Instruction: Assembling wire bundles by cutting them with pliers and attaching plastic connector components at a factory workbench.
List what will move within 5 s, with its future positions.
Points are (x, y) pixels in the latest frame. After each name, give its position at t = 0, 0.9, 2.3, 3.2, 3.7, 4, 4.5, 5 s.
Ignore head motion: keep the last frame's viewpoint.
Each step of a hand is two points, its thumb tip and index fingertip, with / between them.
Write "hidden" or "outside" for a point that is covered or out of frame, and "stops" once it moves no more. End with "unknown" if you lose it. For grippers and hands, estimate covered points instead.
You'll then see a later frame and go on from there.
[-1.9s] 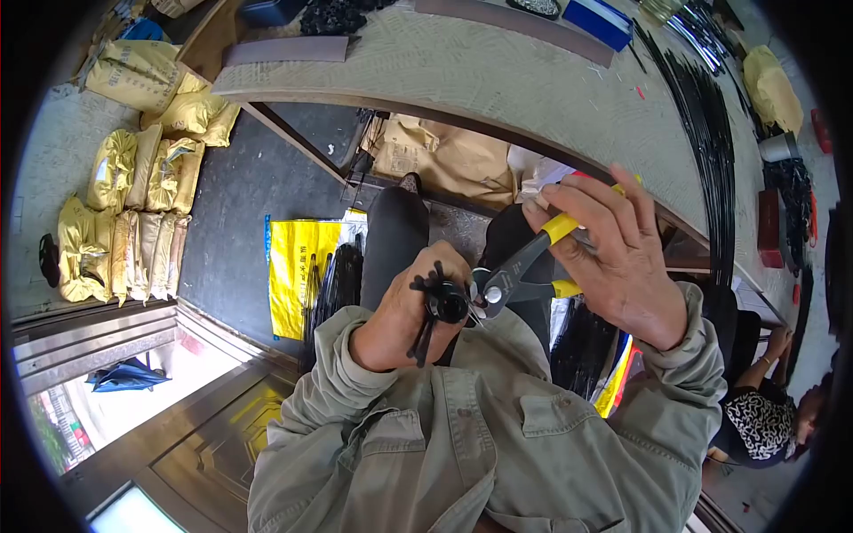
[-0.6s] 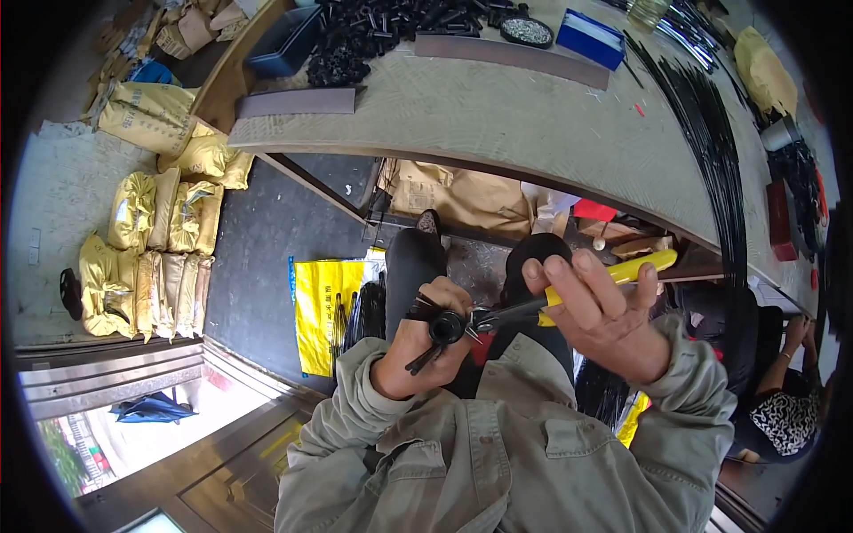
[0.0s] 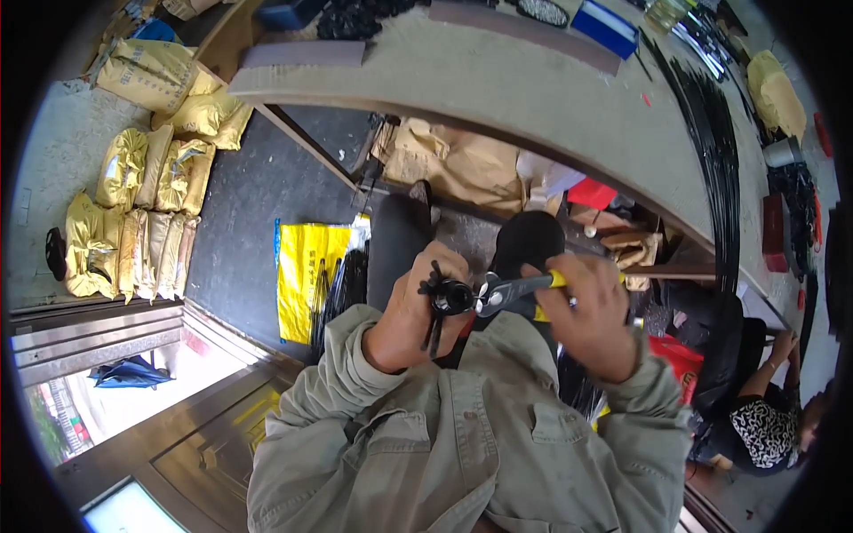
yellow-handled pliers: (540, 290) (533, 348) (485, 256) (482, 277) (500, 338) (509, 329) (502, 280) (525, 295)
bundle of black metal rods: (441, 301) (429, 349) (357, 309) (349, 283) (370, 327) (385, 316) (385, 294) (404, 261)
left hand: (460, 291)/(462, 273) (468, 378)/(494, 319) (440, 301)/(396, 208) (417, 277)/(377, 197) (432, 373)/(461, 284) (443, 339)/(453, 276) (457, 324)/(453, 264) (414, 268)/(467, 253)
right hand: (548, 284)/(548, 282) (560, 371)/(547, 320) (517, 243)/(507, 223) (505, 278)/(501, 255) (533, 363)/(507, 313) (530, 349)/(518, 292) (544, 292)/(526, 263) (553, 342)/(540, 332)

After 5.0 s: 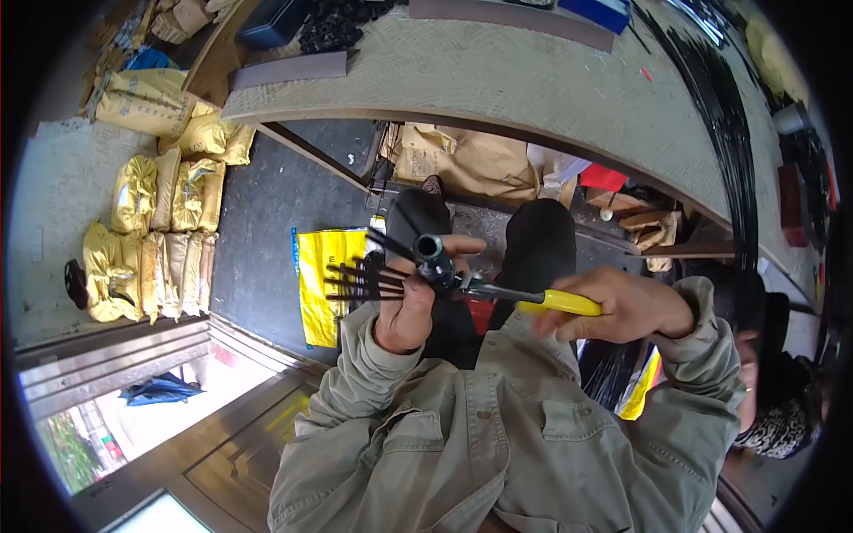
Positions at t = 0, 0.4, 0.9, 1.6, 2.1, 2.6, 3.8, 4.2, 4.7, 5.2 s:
yellow-handled pliers: (536, 297) (475, 311) (502, 290) (488, 243) outside outside (548, 286) (559, 301) (540, 278) (523, 273)
bundle of black metal rods: (407, 273) (395, 226) (366, 262) (359, 251) (368, 251) (370, 232) (409, 329) (421, 337) (362, 288) (378, 296)
left hand: (414, 282)/(472, 259) (378, 241)/(448, 239) (362, 286)/(431, 260) (345, 246)/(408, 228) (366, 247)/(410, 236) (367, 232)/(412, 223) (424, 350)/(469, 301) (439, 357)/(469, 300) (386, 307)/(421, 266) (403, 308)/(438, 270)
right hand: (565, 345)/(552, 335) (503, 341)/(487, 367) (526, 324)/(526, 303) (496, 279)/(504, 257) (541, 1)/outside outside (462, 336)/(472, 321) (467, 335)/(473, 320) (540, 274)/(544, 270) (544, 267)/(536, 249)

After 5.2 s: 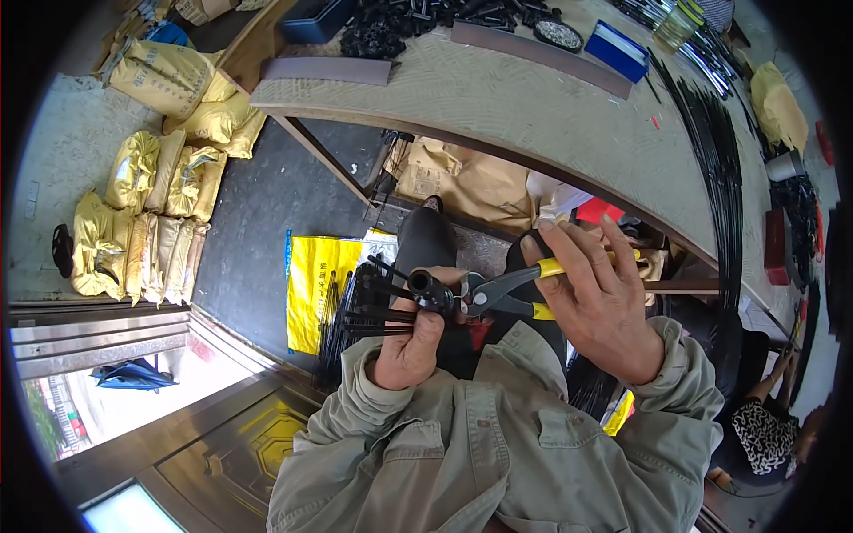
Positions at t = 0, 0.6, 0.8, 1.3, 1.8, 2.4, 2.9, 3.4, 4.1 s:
yellow-handled pliers: (537, 289) (537, 282) (535, 282) (518, 295) (555, 328) (576, 289) (500, 305) (519, 317) hidden
bundle of black metal rods: (407, 298) (404, 297) (402, 297) (399, 309) (417, 330) (358, 292) (348, 309) (375, 316) (460, 260)
left hand: (433, 311)/(463, 280) (417, 312)/(455, 278) (418, 311)/(455, 279) (412, 320)/(442, 274) (434, 347)/(472, 306) (372, 336)/(431, 268) (338, 342)/(413, 299) (371, 346)/(436, 304) (488, 270)/(459, 234)
right hand: (556, 286)/(551, 268) (557, 276)/(552, 258) (559, 274)/(554, 253) (536, 305)/(531, 287) (566, 362)/(553, 329) (572, 328)/(565, 302) (519, 346)/(501, 312) (543, 343)/(528, 317) (594, 189)/(598, 171)

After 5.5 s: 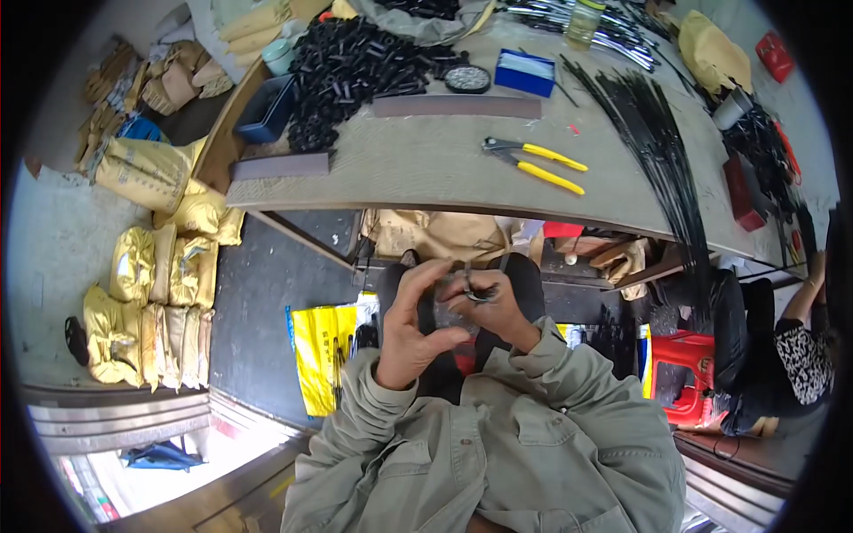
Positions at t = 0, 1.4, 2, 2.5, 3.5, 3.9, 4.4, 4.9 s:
bundle of black metal rods: (467, 293) (360, 265) (368, 269) (451, 246) (454, 245) (448, 245) (436, 245) (428, 294)
round black plastic connector: hidden hidden (337, 141) (457, 210) (461, 217) (453, 224) (448, 231) (430, 281)
left hand: (459, 305)/(451, 284) (389, 268)/(380, 253) (392, 276)/(382, 255) (480, 249)/(463, 227) (471, 256)/(454, 233) (459, 257)/(437, 221) (452, 262)/(433, 224) (426, 292)/(427, 270)
right hand: (450, 304)/(449, 294) (390, 209)/(390, 204) (346, 149)/(338, 133) (476, 225)/(466, 206) (474, 227)/(475, 210) (475, 225)/(468, 212) (461, 235)/(463, 212) (444, 313)/(455, 285)

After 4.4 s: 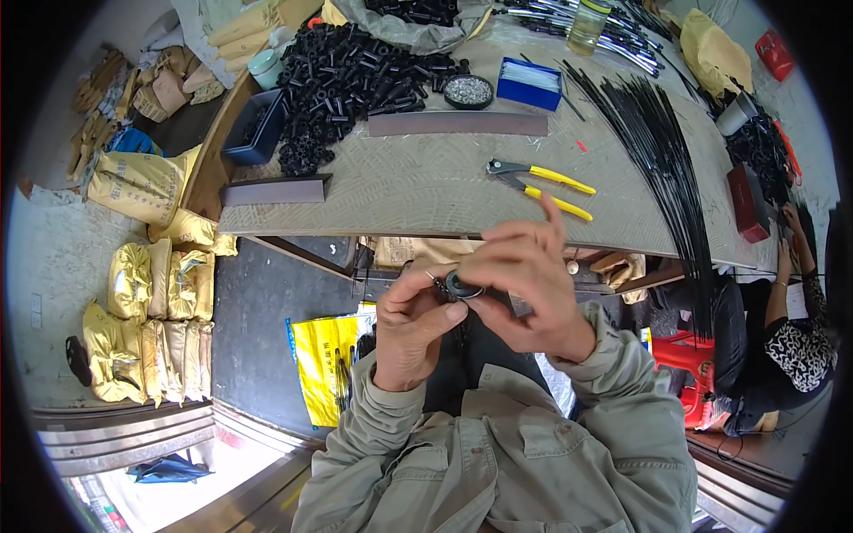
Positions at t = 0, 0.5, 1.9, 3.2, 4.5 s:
bundle of black metal rods: (448, 294) (439, 344) (414, 360) (402, 366) (413, 359)
round black plastic connector: (461, 284) (442, 331) (417, 355) (404, 359) (399, 353)
left hand: (464, 312)/(444, 273) (439, 346)/(438, 319) (411, 367)/(410, 352) (425, 367)/(416, 338) (397, 376)/(427, 347)
right hand: (474, 285)/(478, 265) (456, 361)/(467, 332) (422, 368)/(436, 347) (428, 356)/(418, 339) (520, 202)/(540, 182)

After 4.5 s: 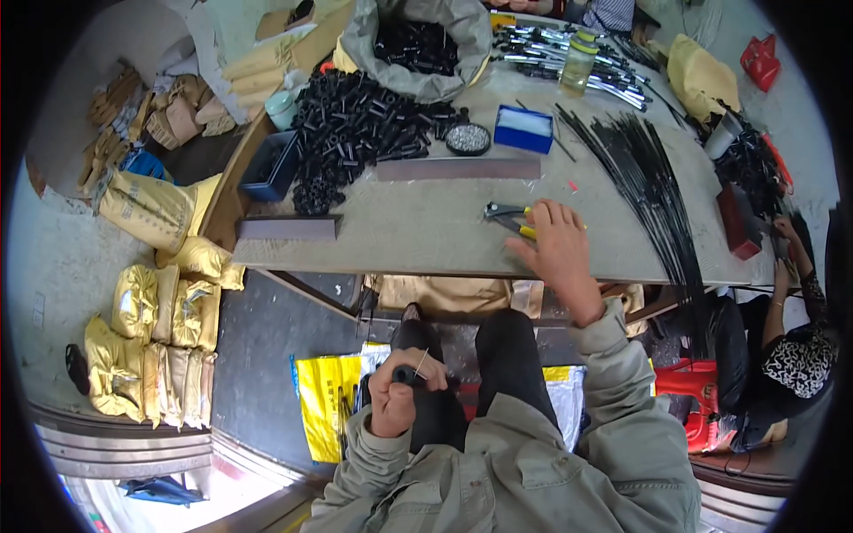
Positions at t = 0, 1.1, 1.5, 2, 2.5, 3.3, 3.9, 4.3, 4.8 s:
yellow-handled pliers: (526, 223) (487, 341) (486, 344) (509, 377) (517, 401) (505, 366) (502, 380) (485, 403) (490, 118)
bundle of black metal rods: (416, 381) (418, 368) (418, 365) (437, 393) (444, 402) (445, 387) (441, 387) (438, 364) (428, 347)
round black plastic connector: (403, 376) (406, 361) (409, 359) (426, 389) (432, 399) (436, 386) (432, 382) (433, 358) (422, 338)
left hand: (400, 394)/(429, 373) (401, 371)/(415, 352) (404, 365)/(422, 353) (448, 405)/(448, 354) (457, 433)/(461, 371) (474, 416)/(461, 359) (424, 394)/(453, 360) (413, 365)/(463, 348) (412, 345)/(447, 330)
right hand: (516, 239)/(534, 220) (505, 327)/(490, 321) (494, 335)/(491, 332) (525, 392)/(515, 370) (549, 414)/(516, 393) (533, 370)/(519, 351) (523, 398)/(513, 381) (511, 418)/(516, 442) (497, 147)/(501, 141)

